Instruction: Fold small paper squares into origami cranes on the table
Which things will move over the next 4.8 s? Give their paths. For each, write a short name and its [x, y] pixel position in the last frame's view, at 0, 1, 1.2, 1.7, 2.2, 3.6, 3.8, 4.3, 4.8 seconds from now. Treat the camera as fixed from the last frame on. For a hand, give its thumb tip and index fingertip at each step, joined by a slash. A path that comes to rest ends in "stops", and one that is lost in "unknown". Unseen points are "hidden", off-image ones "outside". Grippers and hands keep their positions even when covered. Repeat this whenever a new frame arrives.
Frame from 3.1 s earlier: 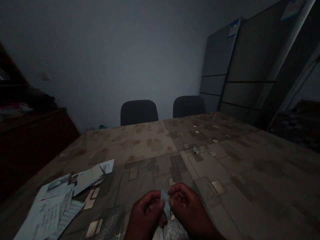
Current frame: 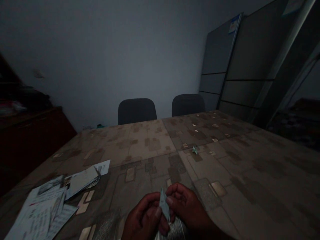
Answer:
left hand: [162, 206]/[163, 199] [166, 207]/[161, 201] [164, 207]/[162, 201] [163, 205]/[160, 209] [161, 206]/[160, 210] [161, 211]/[165, 215] [162, 210]/[163, 214] [162, 212]/[164, 217] [166, 211]/[163, 217]
right hand: [165, 197]/[167, 197] [162, 209]/[164, 201] [162, 208]/[164, 200] [161, 213]/[161, 201] [163, 214]/[160, 201] [166, 213]/[164, 208] [166, 214]/[163, 204] stops

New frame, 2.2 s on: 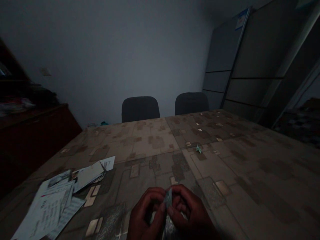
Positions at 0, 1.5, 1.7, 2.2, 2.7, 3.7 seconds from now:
left hand: [166, 202]/[166, 207] [166, 208]/[170, 211] [167, 206]/[169, 211] [167, 208]/[170, 213] [172, 208]/[168, 213] [171, 207]/[166, 210]
right hand: [168, 211]/[165, 198] [171, 210]/[169, 205] [171, 211]/[168, 201] [174, 210]/[168, 204] [173, 210]/[169, 202] [170, 209]/[172, 205]

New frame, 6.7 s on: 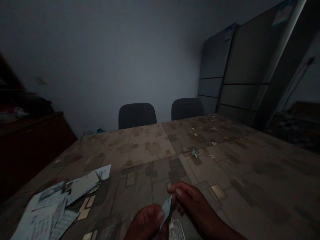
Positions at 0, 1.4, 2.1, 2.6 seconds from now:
right hand: [174, 193]/[170, 199] [169, 209]/[171, 209] [170, 217]/[169, 212] [173, 217]/[169, 213]

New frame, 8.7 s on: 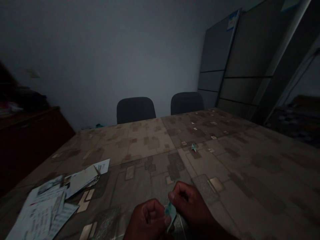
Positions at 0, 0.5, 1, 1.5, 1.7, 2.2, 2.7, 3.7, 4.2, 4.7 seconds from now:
light blue folded origami paper: [170, 213] [166, 200] [165, 202] [165, 198] [163, 200] [167, 201] [168, 205] [170, 204] [172, 205] [174, 193]
left hand: [172, 215]/[163, 223] [163, 198]/[166, 205] [164, 203]/[163, 200] [167, 207]/[163, 199] [165, 205]/[163, 200] [168, 206]/[163, 202] [166, 207]/[162, 215] [171, 212]/[169, 223] [171, 212]/[168, 223] unknown
right hand: [167, 194]/[178, 203] [168, 197]/[165, 196] [166, 207]/[164, 199] [166, 206]/[163, 197] [166, 209]/[162, 199] [168, 210]/[161, 200] [165, 207]/[164, 196] [164, 202]/[172, 200] [166, 197]/[172, 196] [172, 190]/[174, 188]

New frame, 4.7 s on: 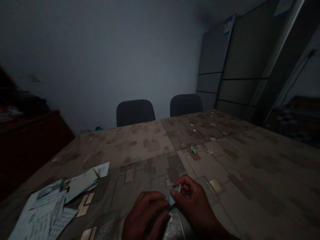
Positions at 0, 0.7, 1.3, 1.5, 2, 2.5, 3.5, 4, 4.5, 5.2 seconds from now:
light blue folded origami paper: [174, 196] [165, 201] [164, 205] [164, 206] [165, 205] [166, 203] [165, 202] [170, 211] [166, 213] [167, 212]
right hand: [172, 192]/[174, 190] [171, 192]/[168, 195] [167, 198]/[167, 200] [166, 203]/[166, 202] [164, 208]/[166, 202] [166, 206]/[166, 200] [165, 206]/[170, 210] [167, 194]/[176, 205] [168, 203]/[173, 211] [167, 196]/[171, 202]

